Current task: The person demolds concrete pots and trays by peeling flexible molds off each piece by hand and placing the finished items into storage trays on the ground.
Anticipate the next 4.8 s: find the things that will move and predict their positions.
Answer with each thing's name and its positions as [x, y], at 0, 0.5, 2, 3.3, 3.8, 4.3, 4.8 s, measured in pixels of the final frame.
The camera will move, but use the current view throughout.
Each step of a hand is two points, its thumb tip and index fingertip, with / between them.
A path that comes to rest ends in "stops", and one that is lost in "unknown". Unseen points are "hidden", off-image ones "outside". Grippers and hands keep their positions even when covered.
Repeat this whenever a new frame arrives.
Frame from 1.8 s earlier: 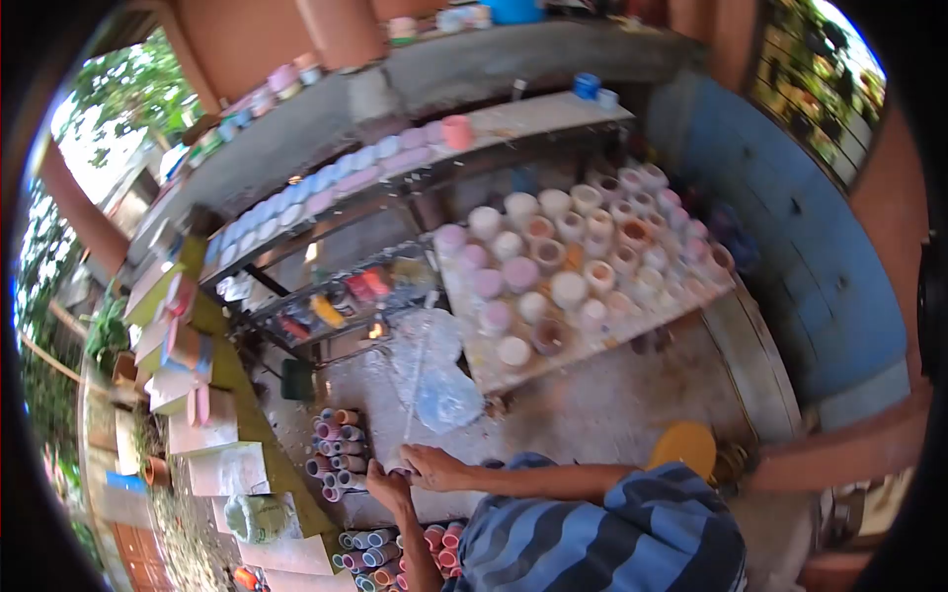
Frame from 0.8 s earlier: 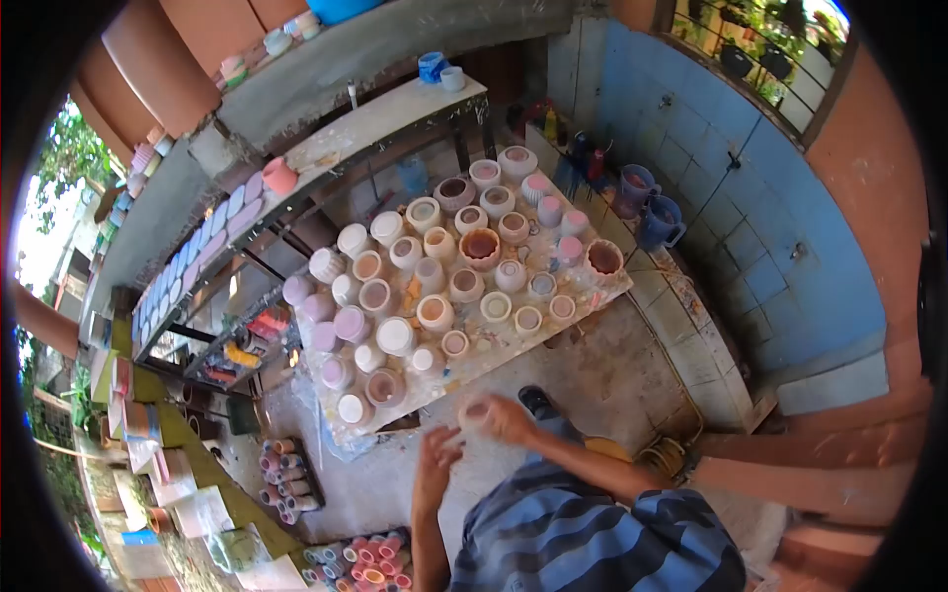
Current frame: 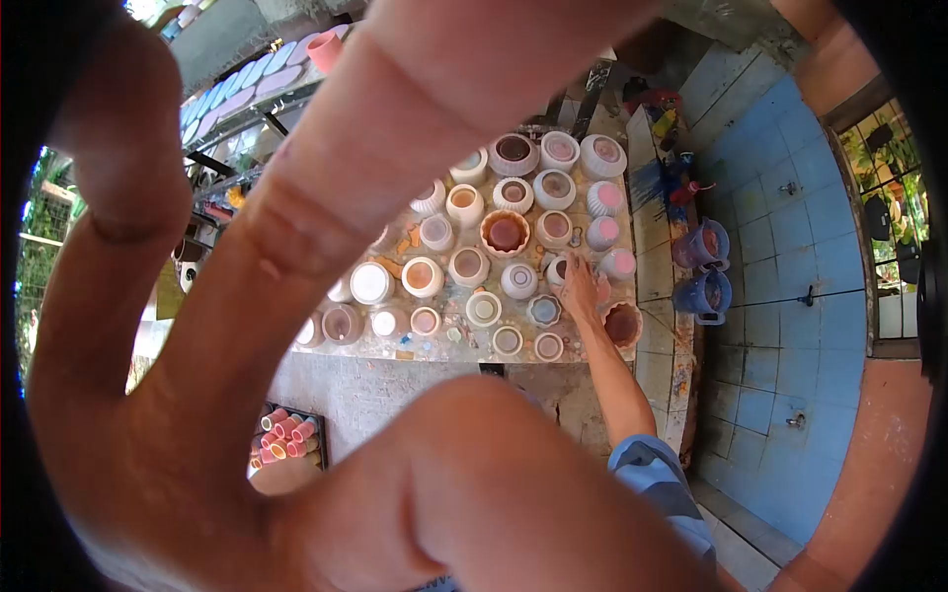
small translucent textured mold: [598, 290] [596, 288] [310, 531] [292, 527] [326, 516] [321, 520] [318, 516]
pink knit-textured pot: hidden hidden [377, 486] [349, 478] [370, 485] [358, 498] hidden
left hand: [166, 291]/[281, 200] [113, 304]/[244, 164] [309, 542]/[307, 526] [296, 531]/[286, 518] [328, 523]/[318, 511] [318, 522]/[314, 511] [315, 515]/[308, 508]
right hand: [553, 285]/[566, 252] [594, 293]/[600, 273] [304, 539]/[304, 509] [287, 533]/[282, 514] [323, 514]/[325, 503] [323, 519]/[320, 504] [316, 514]/[318, 507]

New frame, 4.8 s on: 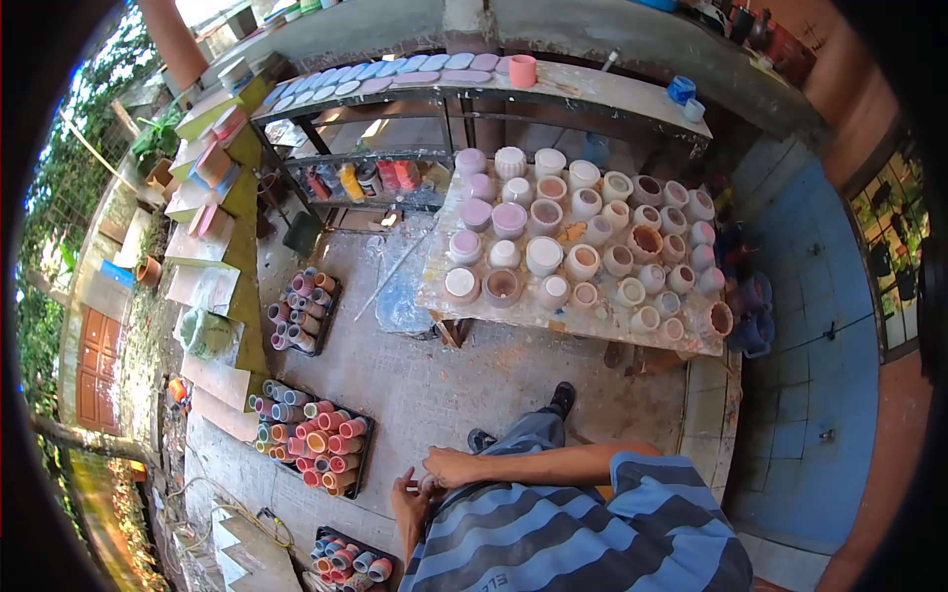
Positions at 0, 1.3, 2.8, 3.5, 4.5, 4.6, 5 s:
small translucent textured mold: [430, 485] [421, 469] [526, 386] [767, 311] [712, 332] [701, 331] [705, 336]
pink knit-textured pot: hidden [414, 472] [519, 415] [642, 303] [641, 309] [648, 302] [659, 296]
left hand: [428, 483]/[415, 475] [425, 471]/[413, 468] [507, 423]/[528, 408] [645, 327]/[633, 287] [634, 325]/[634, 296] [648, 320]/[645, 296] [698, 333]/[692, 325]
right hand: [434, 479]/[434, 473] [434, 474]/[432, 468] [523, 399]/[516, 367] [770, 304]/[761, 302] [715, 342]/[723, 331] [710, 340]/[716, 329] [712, 327]/[699, 324]

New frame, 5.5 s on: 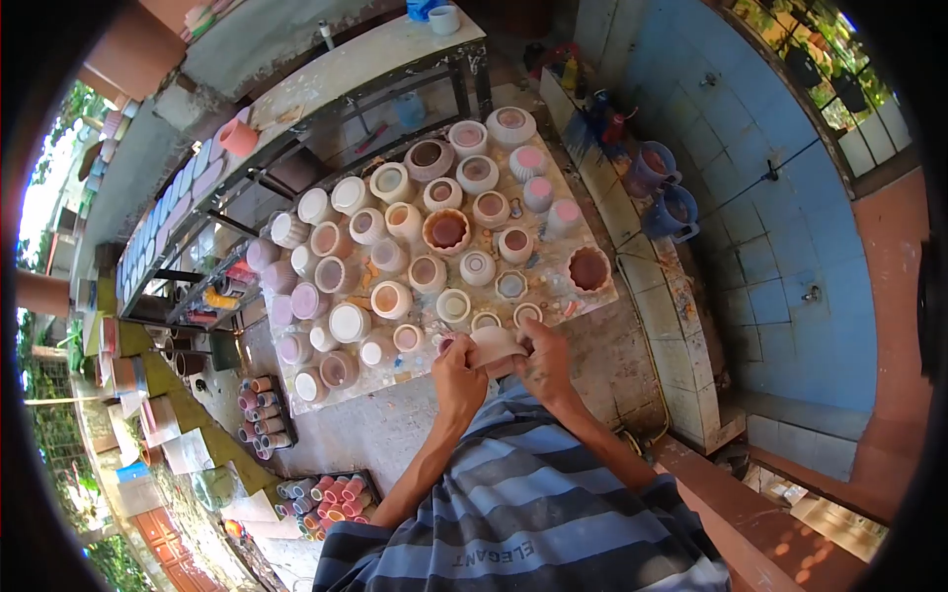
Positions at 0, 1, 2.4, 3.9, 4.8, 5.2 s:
small translucent textured mold: [495, 349] [543, 266] [544, 262] [519, 285] hidden hidden
pink knit-textured pot: [447, 345] [447, 345] [401, 436] [333, 494] [246, 544] [197, 518]
left hand: [474, 359]/[469, 357] [453, 375]/[434, 338] [420, 437]/[397, 434] [334, 493]/[340, 475] [257, 545]/[241, 540] [204, 522]/[203, 519]
right hand: [503, 353]/[520, 336] [539, 283]/[535, 263] [547, 269]/[545, 247] [473, 337]/[471, 307] [246, 519]/[258, 536] [194, 505]/[206, 518]

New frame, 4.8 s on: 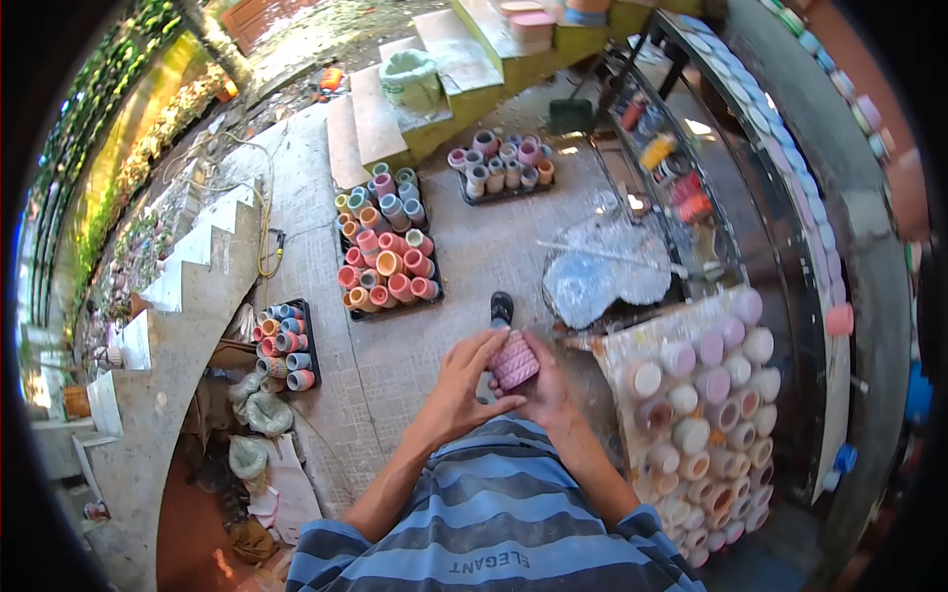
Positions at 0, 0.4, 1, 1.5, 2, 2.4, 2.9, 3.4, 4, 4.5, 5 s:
pink knit-textured pot: [511, 360] [514, 206] [532, 118] [495, 87] [545, 127] [542, 143] [529, 151] [530, 153] [530, 153] hidden hidden
left hand: [519, 393]/[503, 328] [503, 196]/[499, 185] [517, 91]/[524, 100] [493, 61]/[491, 70] [395, 223]/[393, 224] [494, 318]/[498, 328] unknown
right hand: [531, 327]/[495, 340] [526, 166]/[492, 184] [538, 103]/[514, 95] [494, 58]/[486, 68] [530, 112]/[545, 114] [537, 138]/[538, 126] [527, 150]/[526, 138] [560, 189]/[564, 191] [543, 277]/[542, 291] [532, 365]/[532, 372] [488, 539]/[490, 539]

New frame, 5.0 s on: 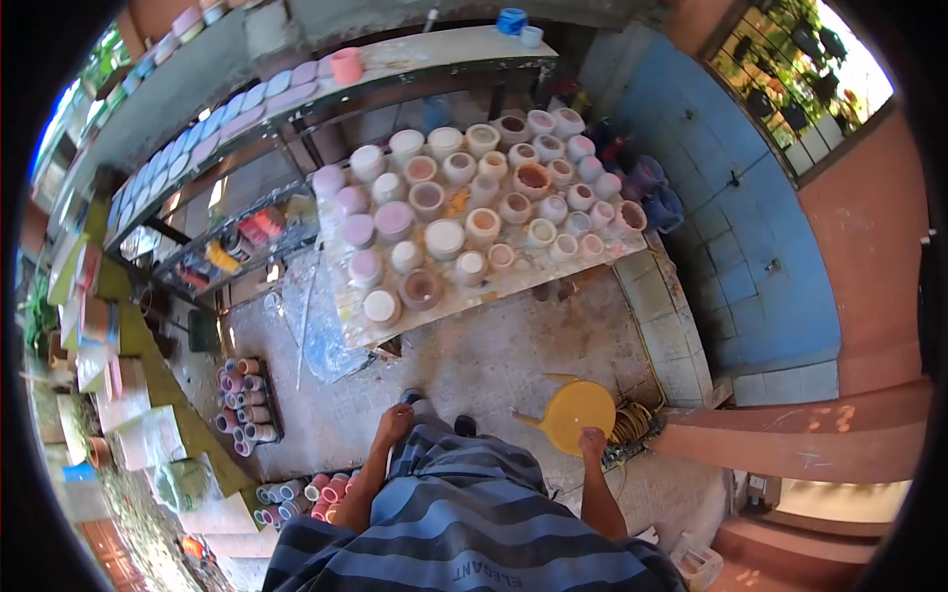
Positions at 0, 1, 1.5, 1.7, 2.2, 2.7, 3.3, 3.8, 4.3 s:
smooth translucent flexible mold: [606, 186] [606, 186] [611, 180] [624, 179] [684, 229] [663, 302] [649, 374] [627, 396] [667, 381]
smooth pink pot: [610, 182] [610, 182] [614, 176] [625, 172] [669, 216] [643, 291] [624, 366] [606, 396] [638, 375]
left hand: [412, 412]/[412, 409] [558, 211]/[552, 217] [571, 228]/[572, 233] [618, 181]/[611, 178] [676, 234]/[665, 222] [656, 312]/[647, 304] [655, 371]/[638, 361] [627, 408]/[629, 406] [654, 400]/[647, 399]
right hand: [582, 429]/[582, 426] [641, 213]/[644, 212] [608, 183]/[613, 166] [630, 173]/[619, 169] [688, 214]/[675, 203] [657, 280]/[646, 272] [626, 348]/[628, 346] [636, 378]/[616, 386] [646, 351]/[645, 344]

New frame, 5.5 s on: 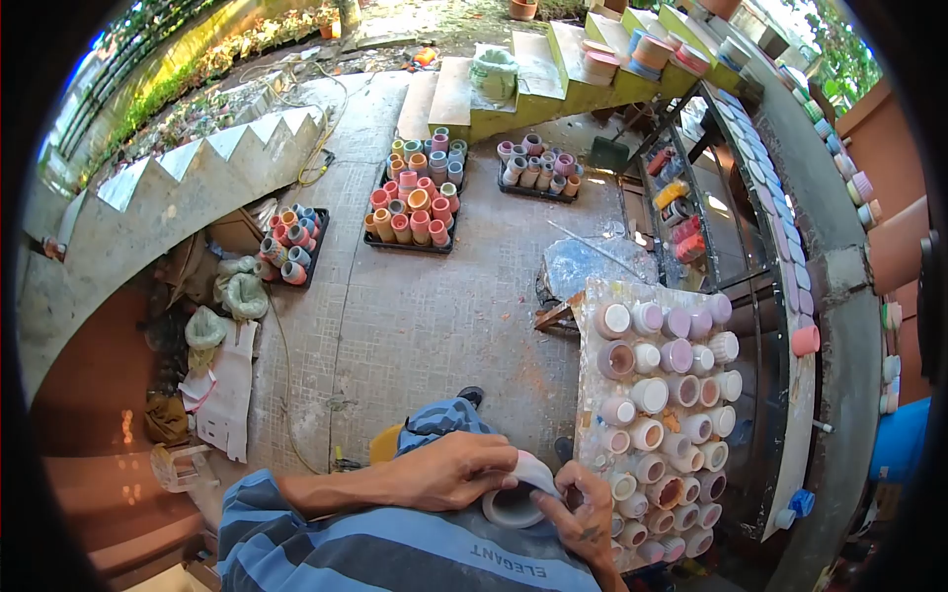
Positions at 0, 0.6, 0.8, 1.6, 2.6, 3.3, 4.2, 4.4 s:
smooth translucent flexible mold: [521, 488] [500, 397] [495, 381] [501, 374] [528, 326] [500, 338] [454, 177] [441, 182]
smooth pink pot: hidden [516, 383] [508, 366] [511, 362] [545, 329] [505, 359] [565, 212] [606, 198]
left hand: [518, 490]/[503, 479] [500, 393]/[516, 366] [498, 374]/[508, 347] [492, 369]/[508, 349] [524, 318]/[530, 312] [498, 328]/[491, 328] [448, 156]/[432, 147] [440, 163]/[436, 159]
right hand: [530, 498]/[555, 496] [519, 413]/[526, 406] [533, 375]/[529, 362] [522, 375]/[526, 368] [550, 339]/[579, 323] [500, 368]/[495, 353] [559, 224]/[566, 205] [599, 197]/[600, 192]

